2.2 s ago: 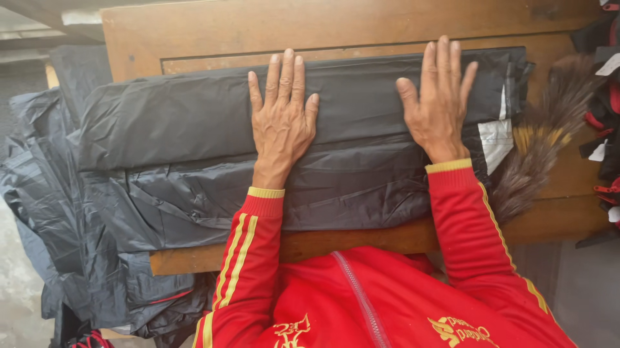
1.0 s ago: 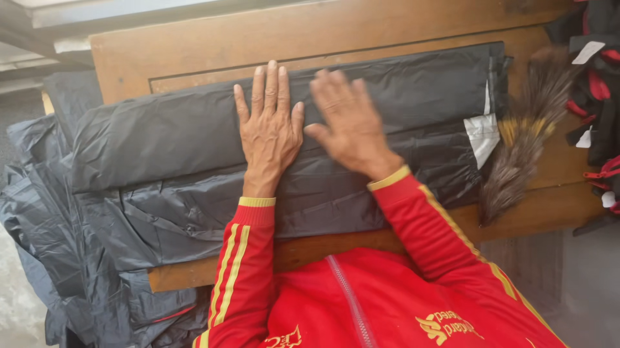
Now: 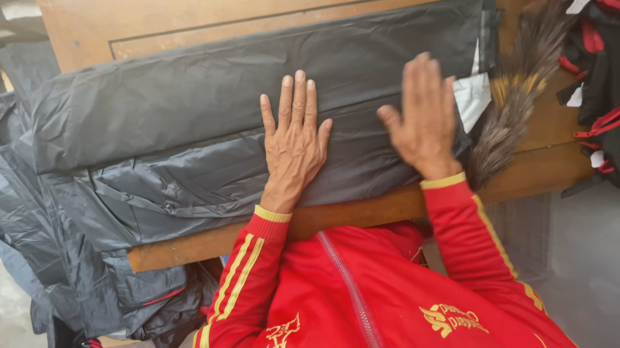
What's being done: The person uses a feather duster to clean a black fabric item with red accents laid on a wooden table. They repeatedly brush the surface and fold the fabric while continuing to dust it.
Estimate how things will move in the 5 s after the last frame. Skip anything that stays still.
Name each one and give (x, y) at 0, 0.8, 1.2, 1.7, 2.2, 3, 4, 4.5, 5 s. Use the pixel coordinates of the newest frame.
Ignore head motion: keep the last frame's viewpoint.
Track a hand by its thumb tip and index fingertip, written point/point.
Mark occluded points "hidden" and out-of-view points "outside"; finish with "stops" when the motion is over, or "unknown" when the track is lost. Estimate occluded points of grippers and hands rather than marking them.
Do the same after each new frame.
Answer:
black garment with red accent: (266, 121) (266, 121) (266, 121) (266, 121) (269, 131) (276, 130) (258, 142) (251, 129) (239, 125)
left hand: (329, 119)/(311, 83) (328, 122)/(307, 84) (329, 125)/(314, 84) (327, 122)/(308, 84) (311, 121)/(295, 66) (258, 180)/(262, 170) (191, 225)/(209, 216) (168, 110)/(173, 110) (165, 95)/(169, 81)
right hand: (377, 114)/(405, 64) (402, 97)/(446, 56) (268, 117)/(280, 59) (386, 46)/(422, 1) (348, 54)/(344, 22) (368, 175)/(369, 167) (460, 165)/(421, 136) (450, 65)/(462, 37) (447, 84)/(469, 74)

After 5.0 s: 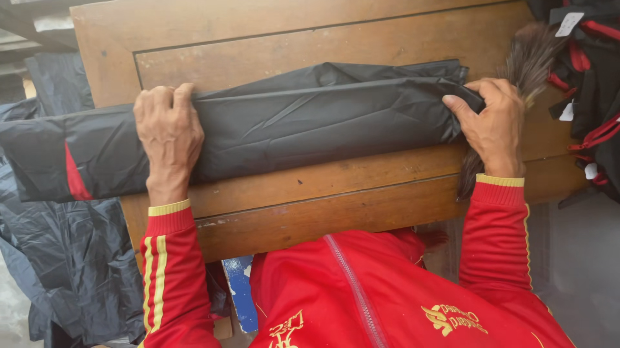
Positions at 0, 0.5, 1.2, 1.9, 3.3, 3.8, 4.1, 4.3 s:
black garment with red accent: (252, 130) (246, 130) (277, 124) (280, 120) (288, 122) (273, 126) (269, 124) (268, 126)
brown feather duster: (523, 85) (523, 85) (523, 85) (523, 85) (581, 92) (448, 86) (421, 90) (469, 89)
left hand: (184, 102)/(189, 89) (332, 120)/(332, 97) (378, 137)/(375, 102) (378, 136)/(373, 99) (428, 115)/(422, 71) (390, 87)/(396, 57) (383, 90)/(385, 73) (392, 87)/(397, 55)
right hand: (446, 98)/(467, 89) (465, 79)/(495, 59) (477, 120)/(483, 122) (508, 116)/(513, 108) (502, 160)/(530, 123) (447, 138)/(444, 112) (437, 143)/(430, 116) (464, 137)/(462, 111)

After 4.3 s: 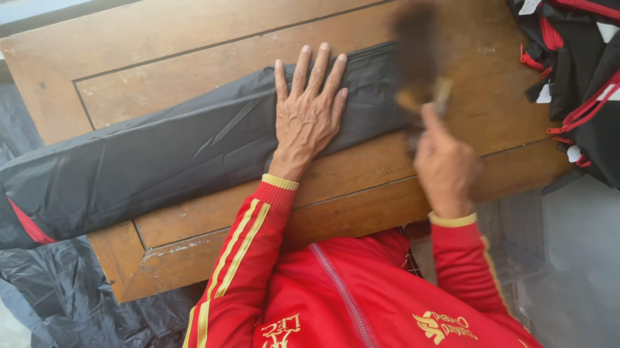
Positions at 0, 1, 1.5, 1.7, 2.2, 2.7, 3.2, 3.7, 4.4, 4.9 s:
black garment with red accent: (213, 147) (212, 139) (218, 139) (217, 141) (248, 134) (250, 134) (249, 132) (247, 133) (234, 135) (238, 132)
brown feather duster: (421, 87) (499, 79) stops
left hand: (344, 89)/(344, 55) (314, 93)/(308, 58) (316, 93)/(310, 58) (320, 94)/(309, 58) (361, 87)/(358, 52) (360, 85)/(359, 50) (349, 90)/(350, 55) (305, 118)/(288, 83) (293, 113)/(281, 76) (294, 116)/(281, 80)
right hand: (429, 134)/(424, 106) (323, 124)/(342, 65) (365, 86)/(403, 34) (286, 130)/(302, 71) (361, 91)/(394, 41) (400, 74)/(431, 25) (340, 112)/(363, 56) (317, 123)/(340, 67) (345, 97)/(379, 39) (367, 78)/(398, 27)

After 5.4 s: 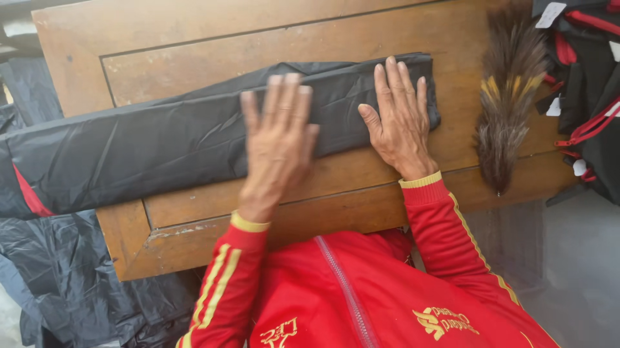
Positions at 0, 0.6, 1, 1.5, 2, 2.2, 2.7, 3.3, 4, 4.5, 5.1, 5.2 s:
black garment with red accent: (208, 138) (246, 125) (242, 126) (238, 124) (236, 128) (226, 130) (231, 131) (268, 121) (286, 120) (290, 122) (296, 120) (291, 119)
brown feather duster: (509, 92) (514, 88) (400, 102) (392, 112) (392, 101) (416, 89) (431, 93) (444, 100) (349, 116) (488, 94) (483, 101) (483, 101)
left hand: (314, 126)/(307, 86) (388, 131)/(382, 87) (386, 132)/(365, 108) (384, 132)/(373, 88) (359, 110)/(354, 70) (298, 102)/(300, 76) (301, 87)/(300, 74) (278, 98)/(269, 82) (293, 87)/(291, 80) (302, 77)/(299, 80) (319, 85)/(314, 74) (349, 98)/(337, 71)
right hand: (362, 107)/(379, 66) (492, 138)/(517, 107) (414, 150)/(413, 119) (413, 152)/(408, 123) (402, 145)/(398, 114) (411, 134)/(411, 107) (427, 135)/(424, 105) (437, 138)/(431, 108) (374, 154)/(370, 124) (477, 137)/(490, 108) (330, 106)/(334, 71) (326, 105)/(334, 68)

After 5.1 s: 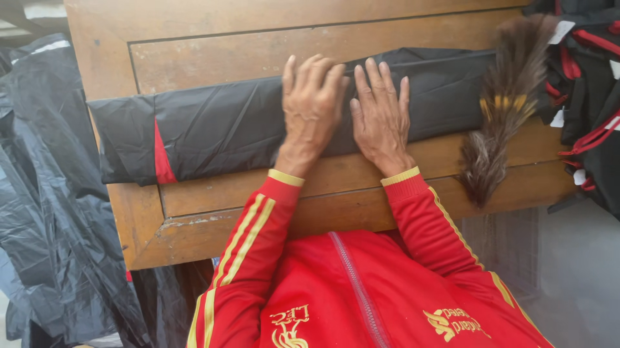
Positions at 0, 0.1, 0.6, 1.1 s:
left hand: (346, 82)/(343, 71) (374, 97)/(364, 70) (292, 99)/(269, 58) (343, 115)/(327, 81)
right hand: (352, 105)/(358, 71) (347, 103)/(358, 69) (354, 100)/(360, 66) (382, 114)/(394, 84)

